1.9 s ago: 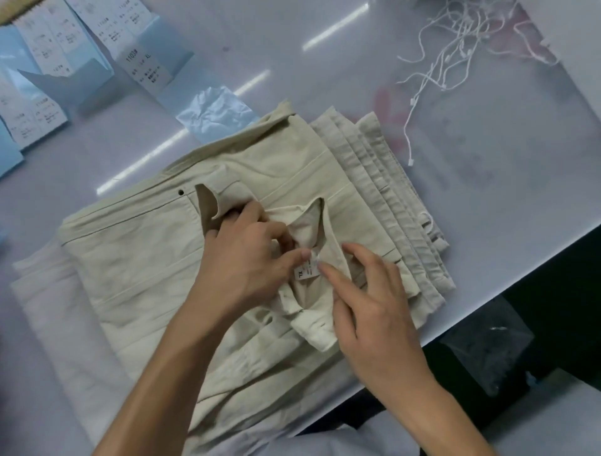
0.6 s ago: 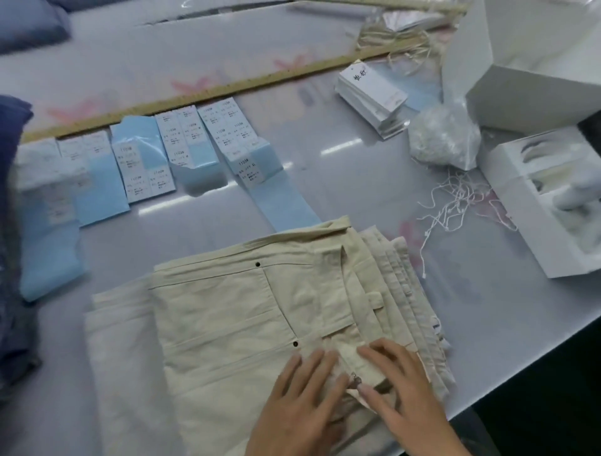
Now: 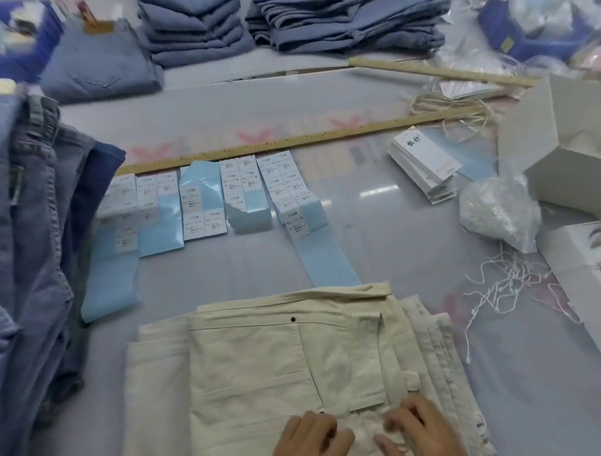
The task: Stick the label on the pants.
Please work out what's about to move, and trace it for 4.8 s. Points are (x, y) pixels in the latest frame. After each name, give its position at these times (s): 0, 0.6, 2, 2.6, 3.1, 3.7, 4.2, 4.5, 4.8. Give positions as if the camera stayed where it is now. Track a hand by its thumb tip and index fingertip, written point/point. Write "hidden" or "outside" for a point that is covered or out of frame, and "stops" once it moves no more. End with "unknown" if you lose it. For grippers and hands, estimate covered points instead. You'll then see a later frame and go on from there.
small white size sticker: (296, 224) hidden (290, 221) (256, 221) (327, 233) (443, 282) stops
white hang tag: (426, 153) (426, 153) (426, 153) (426, 153) (426, 153) (426, 153) (422, 145) (439, 146) (434, 101)
left hand: (340, 440)/outside (302, 228)/(303, 212) (304, 238)/(295, 236) (252, 242)/(255, 241) (317, 255)/(318, 270) (440, 192)/(442, 194) (454, 165)/(443, 164) (430, 142)/(431, 145) (419, 86)/(417, 90)
right hand: (380, 434)/(397, 446) (308, 221)/(316, 192) (307, 232)/(305, 209) (315, 223)/(321, 199) (325, 244)/(328, 240) (442, 292)/(446, 290) (440, 292)/(447, 287) (440, 291)/(447, 286) (446, 289)/(452, 283)

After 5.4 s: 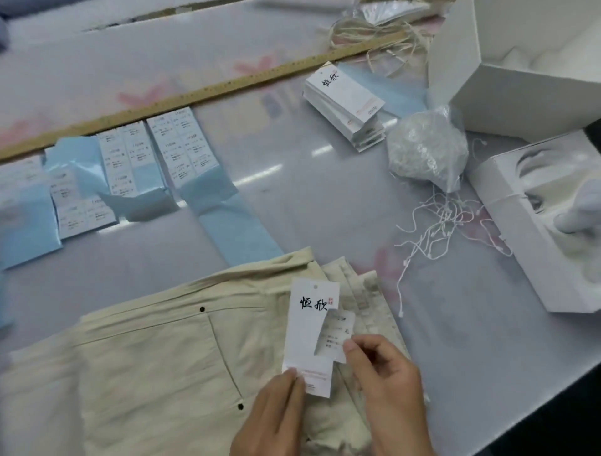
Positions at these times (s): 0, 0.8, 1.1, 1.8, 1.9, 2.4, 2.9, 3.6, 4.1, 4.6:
small white size sticker: (335, 335) (316, 335) (311, 340) (325, 312) (328, 312) (333, 307) hidden hidden hidden hidden
white hang tag: (310, 337) (312, 332) (307, 341) (325, 311) (324, 311) (330, 312) (329, 309) (314, 331) (274, 316) (395, 315)
white tag string: (402, 287) (402, 287) (402, 287) (412, 299) (415, 306) (388, 274) (329, 272) (307, 322) (317, 304) (340, 353)
left hand: (302, 392)/(304, 396) (311, 334)/(289, 320) (306, 339)/(285, 313) (315, 301)/(325, 253) (317, 293)/(328, 255) (322, 261)/(327, 247) (320, 271)/(335, 273) (307, 323)/(309, 323) (231, 323)/(222, 318) (300, 371)/(293, 362)
right hand: (343, 344)/(344, 344) (318, 337)/(345, 326) (385, 306)/(384, 308) (431, 343)/(431, 339) (435, 323)/(436, 316) (388, 281)/(390, 273) (335, 280)/(335, 279) (312, 326)/(311, 328) (377, 314)/(385, 280) (346, 362)/(339, 358)

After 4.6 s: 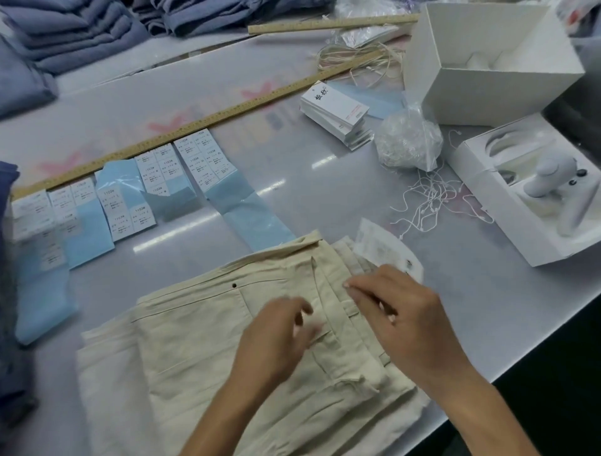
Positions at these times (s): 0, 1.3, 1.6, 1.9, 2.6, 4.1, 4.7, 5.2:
white hang tag: (387, 250) (425, 393) (348, 349) (331, 357) (330, 354) (330, 357) (324, 364) (331, 372)
white tag string: (349, 285) (301, 326) (281, 317) (274, 317) (288, 320) (315, 334) (307, 335) (307, 351)
left hand: (321, 318)/(314, 312) (282, 316)/(285, 321) (233, 291)/(237, 292) (236, 284)/(242, 281) (275, 298)/(285, 286) (308, 337)/(315, 337) (303, 331)/(309, 331) (314, 343)/(305, 342)
right hand: (355, 288)/(349, 288) (316, 350)/(315, 340) (347, 365)/(356, 327) (335, 350)/(329, 331) (355, 380)/(345, 347) (327, 332)/(321, 334) (314, 323)/(309, 330) (311, 337)/(307, 342)

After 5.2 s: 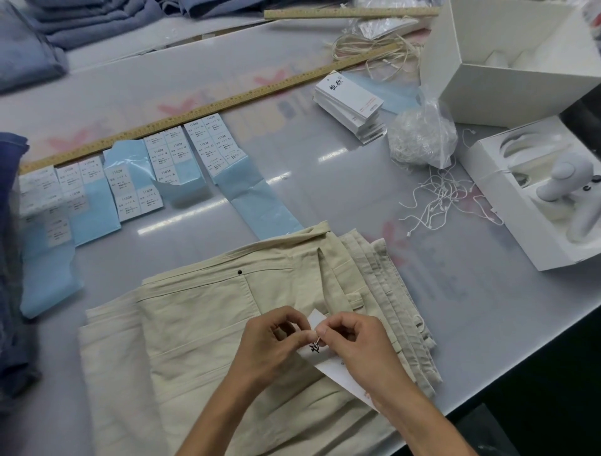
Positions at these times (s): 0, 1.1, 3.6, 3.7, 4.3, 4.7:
blue jeans: hidden outside (249, 364) (258, 377) (257, 369) (239, 358)
white hang tag: (336, 362) (430, 313) stops
left hand: (318, 333)/(309, 332) outside (19, 417)/(8, 429) (120, 417)/(107, 420) (120, 371)/(93, 341) (314, 280)/(309, 252)
right hand: (316, 327)/(311, 331) (193, 365)/(196, 370) (428, 269)/(456, 240) (401, 336)/(420, 312) (414, 331)/(416, 324) (385, 314)/(388, 309)

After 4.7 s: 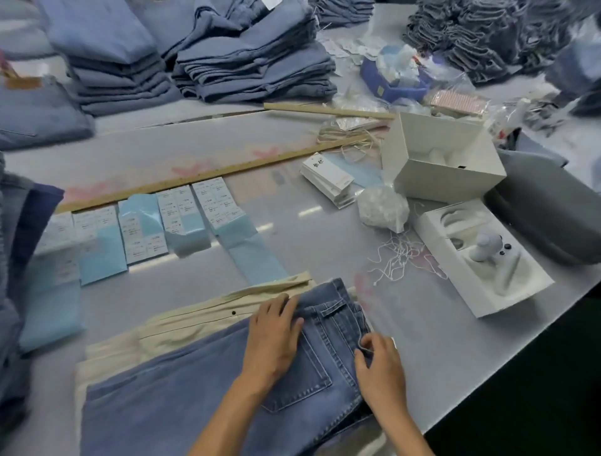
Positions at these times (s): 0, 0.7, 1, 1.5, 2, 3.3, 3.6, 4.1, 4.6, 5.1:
blue jeans: (230, 390) (240, 376) (243, 380) (249, 393) (240, 398) (213, 400) (214, 401) (232, 407) (243, 404) (289, 377)
left hand: (299, 319)/(295, 296) (253, 282)/(254, 275) (321, 316)/(316, 311) (368, 336)/(351, 335) (334, 345)/(339, 356) (306, 351)/(305, 363) (270, 337)/(273, 350) (300, 411)/(288, 399) (316, 332)/(306, 327) (180, 254)/(164, 228)
right hand: (356, 350)/(358, 346) (292, 260)/(289, 246) (347, 310)/(349, 294) (355, 406)/(337, 430) (376, 423)/(368, 412) (376, 375)/(381, 360) (375, 376)/(375, 358) (393, 383)/(357, 348) unknown

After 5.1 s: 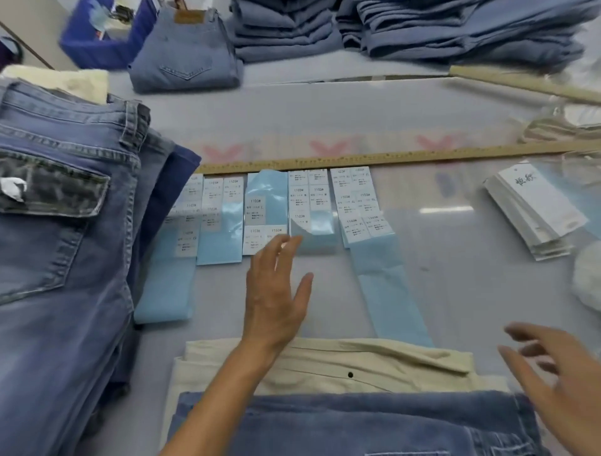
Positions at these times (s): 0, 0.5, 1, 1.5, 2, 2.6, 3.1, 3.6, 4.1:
blue sticker backing strip: (374, 252) (377, 244) (378, 246) (377, 249) (375, 250) (385, 238) stops
small white size sticker: (377, 226) (377, 226) (380, 221) (373, 223) (321, 171) (468, 238) outside outside outside
white hang tag: (543, 198) (543, 198) (543, 198) (543, 198) (543, 198) (543, 198) (543, 198) (543, 185) (569, 181)
left hand: (305, 274)/(296, 237) (325, 279)/(319, 267) (383, 228)/(379, 211) (385, 229)/(380, 230) (316, 170)/(317, 178) (450, 253)/(451, 262) (570, 251)/(580, 253) (573, 210)/(561, 209) (587, 199)/(572, 198)
right hand: (493, 344)/(497, 328) (380, 243)/(389, 222) (390, 232)/(381, 237) (390, 228)/(383, 228) (402, 236)/(396, 232) (469, 252)/(470, 250) outside outside outside

